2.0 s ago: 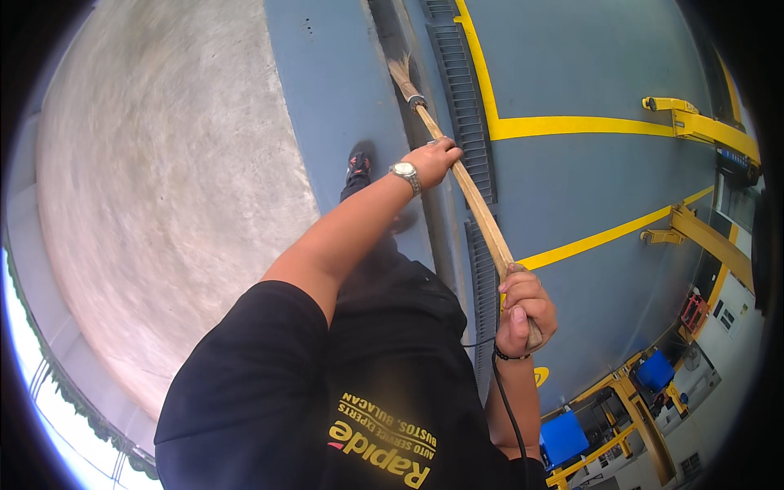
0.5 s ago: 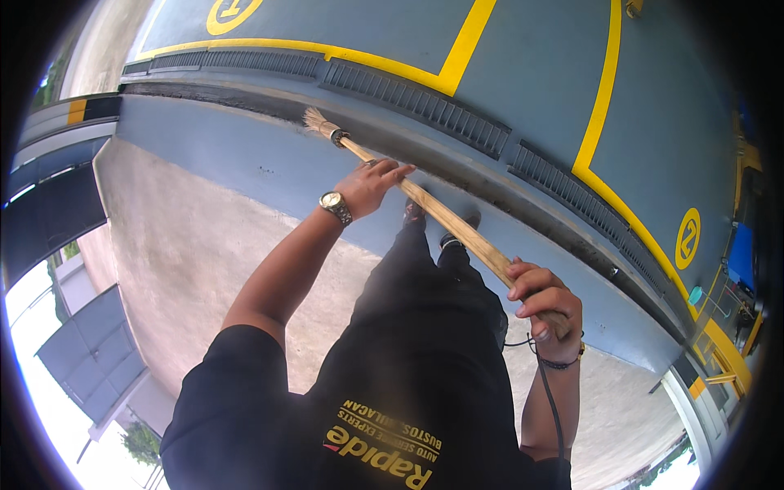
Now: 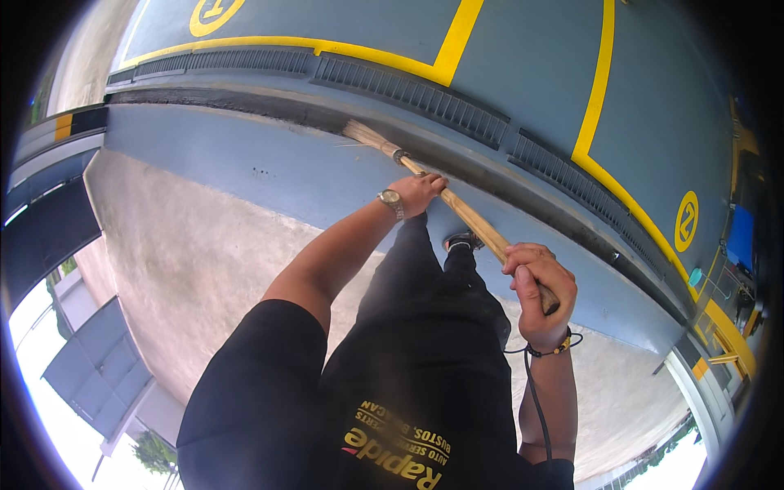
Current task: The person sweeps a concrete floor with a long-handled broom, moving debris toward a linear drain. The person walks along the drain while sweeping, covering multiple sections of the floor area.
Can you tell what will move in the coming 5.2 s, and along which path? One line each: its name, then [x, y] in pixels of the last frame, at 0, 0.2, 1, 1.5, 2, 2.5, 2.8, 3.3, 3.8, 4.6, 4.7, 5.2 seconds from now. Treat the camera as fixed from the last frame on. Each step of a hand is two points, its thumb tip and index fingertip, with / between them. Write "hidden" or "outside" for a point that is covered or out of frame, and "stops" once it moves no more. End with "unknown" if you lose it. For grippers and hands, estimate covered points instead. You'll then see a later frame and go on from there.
long wooden-handled stick broom: [447, 196] [503, 223] [556, 297] [383, 177] [513, 239] [572, 309] [521, 264] [438, 177] [559, 267] [398, 179] [412, 185] [566, 257]
left hand: [431, 192]/[442, 184] [486, 221]/[498, 213] [543, 308]/[562, 296] [377, 170]/[378, 166] [502, 238]/[505, 236] [563, 306]/[572, 303] [499, 256]/[517, 250] [420, 172]/[426, 165] [539, 261]/[547, 259] [383, 176]/[388, 168] [394, 179]/[396, 175] [548, 255]/[551, 249]
right hand: [519, 271]/[518, 279] [558, 312]/[558, 321] outside [465, 271]/[470, 268] [572, 329]/[566, 325] [629, 470]/[624, 470] [643, 444]/[635, 434] [497, 245]/[497, 240] [611, 378]/[609, 374] [477, 275]/[474, 265] [472, 273]/[468, 265] [630, 354]/[633, 342]

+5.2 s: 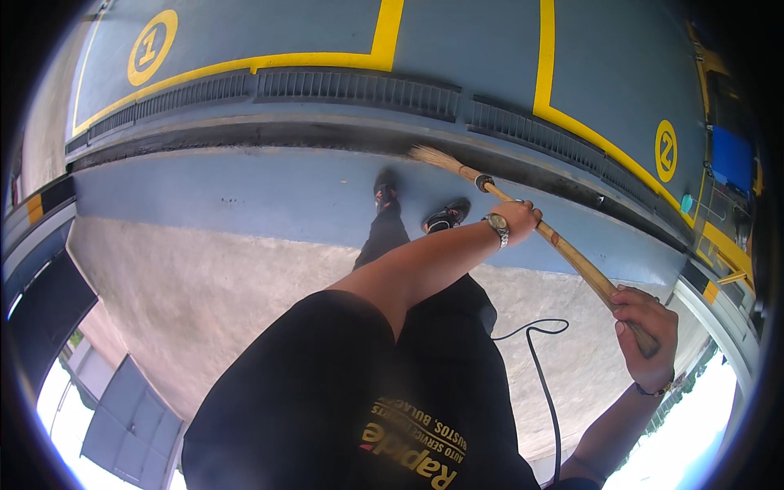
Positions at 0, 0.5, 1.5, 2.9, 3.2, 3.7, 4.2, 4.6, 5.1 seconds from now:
long wooden-handled stick broom: [543, 228] [532, 268] [499, 269] [590, 303] [596, 293] [623, 324] [551, 315] [500, 259] [466, 200]
left hand: [527, 225]/[530, 218] [518, 272]/[535, 255] [511, 255]/[514, 245] [562, 284]/[567, 277] [574, 278]/[579, 275] [611, 316]/[614, 313] [528, 298]/[525, 293] [473, 242]/[474, 238] [449, 184]/[450, 177]
right hand: [623, 326]/[624, 314] [647, 416]/[649, 402] [577, 316]/[575, 312] [640, 371]/[642, 366] [639, 362]/[639, 360] [663, 412]/[662, 407] [626, 357]/[623, 347] [589, 322]/[589, 310] [555, 284]/[555, 269]

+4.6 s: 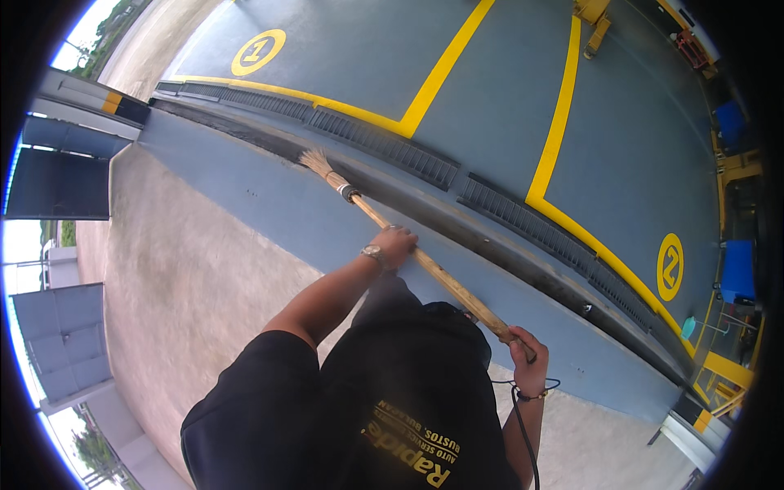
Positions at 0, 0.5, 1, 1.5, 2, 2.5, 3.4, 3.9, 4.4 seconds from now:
long wooden-handled stick broom: [416, 252] [400, 197] [434, 226] [389, 207] [496, 296] [364, 199] [456, 245] [341, 180] [399, 200]
left hand: [405, 249]/[408, 247] [403, 204]/[406, 200] [437, 240]/[444, 233] [394, 218]/[401, 213] [497, 307]/[501, 301] [365, 207]/[374, 204] [459, 265]/[463, 263] [344, 193]/[348, 190] [409, 219]/[413, 214]
right hand: [511, 342]/[511, 328] [446, 246]/[450, 235] [546, 347]/[559, 325] [438, 282]/[441, 268] [578, 458]/[593, 439] [454, 303]/[464, 280] [558, 323]/[571, 305] [392, 231]/[385, 214] [419, 214]/[421, 207]

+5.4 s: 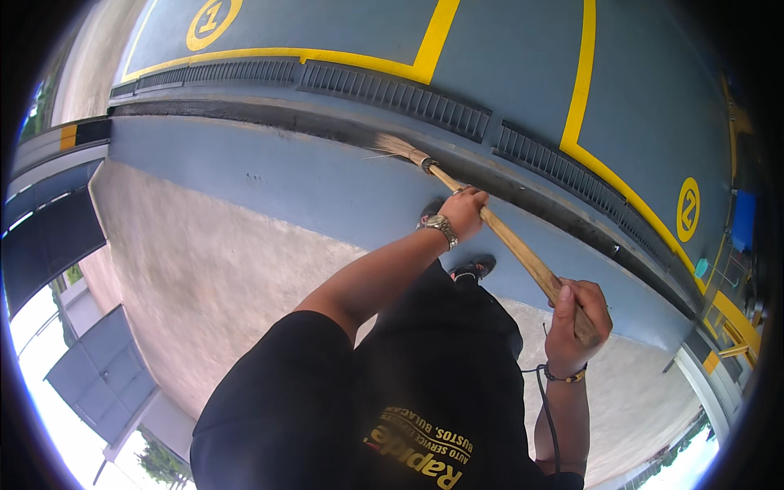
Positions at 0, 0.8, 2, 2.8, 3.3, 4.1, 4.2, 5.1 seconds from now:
long wooden-handled stick broom: [488, 216] [308, 309] [241, 219] [280, 213] [266, 191] [261, 218] [250, 222] [296, 212]
left hand: [479, 212]/[483, 206] [309, 330]/[289, 312] [189, 416]/[182, 400] [129, 381]/[139, 382] [245, 261]/[224, 252] [122, 384]/[125, 365] [126, 404]/[123, 381] [153, 270]/[164, 280]
right hand: [563, 290]/[567, 283] [459, 251]/[460, 210] [282, 189]/[282, 180] [338, 208]/[335, 193] [289, 165]/[285, 157] [323, 208]/[326, 199] [309, 206]/[312, 198] [363, 200]/[360, 185]

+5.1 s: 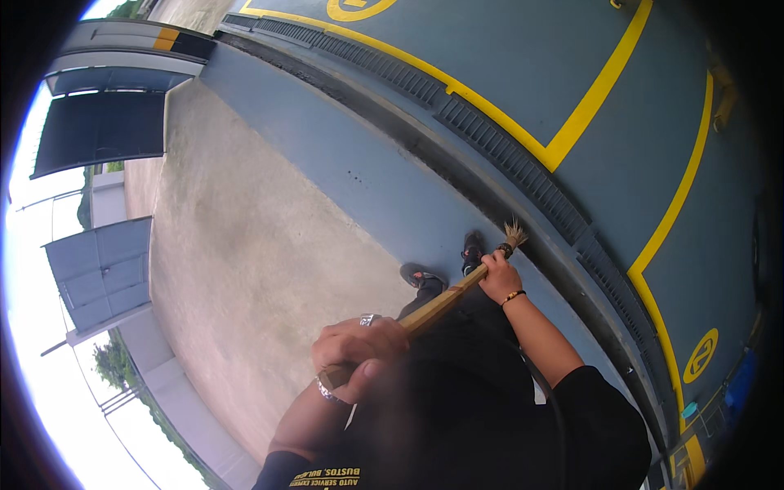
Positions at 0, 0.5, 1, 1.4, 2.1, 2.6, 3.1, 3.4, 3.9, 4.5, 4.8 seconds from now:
long wooden-handled stick broom: [456, 292] [402, 294] [485, 317] [538, 392] [552, 338] [607, 373] [572, 302] [625, 298] [653, 291] [726, 324] [740, 360]
left hand: [371, 358]/[365, 358] outside [488, 413]/[469, 403] outside [618, 448]/[595, 449] [657, 489]/[638, 485] [651, 391]/[639, 394] [719, 303]/[709, 312] unknown
right hand: [481, 276]/[485, 262] [410, 257]/[416, 245] [488, 277]/[495, 272] [541, 346]/[547, 340] [514, 284]/[514, 275] [563, 327]/[567, 321] [516, 261]/[515, 251] [579, 290]/[578, 284] [571, 257]/[571, 247] [602, 306]/[601, 295] [619, 331]/[622, 320]

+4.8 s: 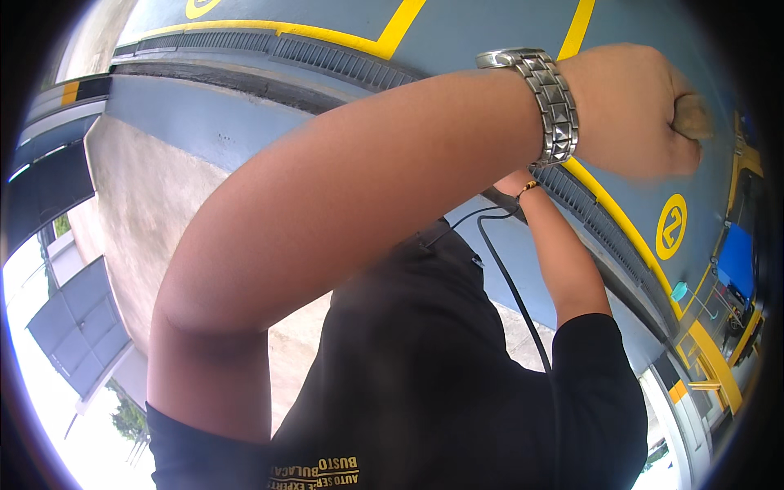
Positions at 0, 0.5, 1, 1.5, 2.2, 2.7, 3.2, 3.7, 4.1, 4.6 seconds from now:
long wooden-handled stick broom: [688, 116] [303, 58] [356, 210] [284, 197] [346, 241] [278, 194] [380, 233] [330, 263] [308, 203] [386, 314]
right hand: [477, 165]/[480, 153] [326, 101]/[334, 94] [360, 181]/[349, 174] [283, 165]/[285, 153] [369, 215]/[371, 200] [298, 164]/[291, 160] [414, 208]/[411, 202] [368, 236]/[366, 223] [322, 169]/[320, 163] [408, 264]/[406, 255]

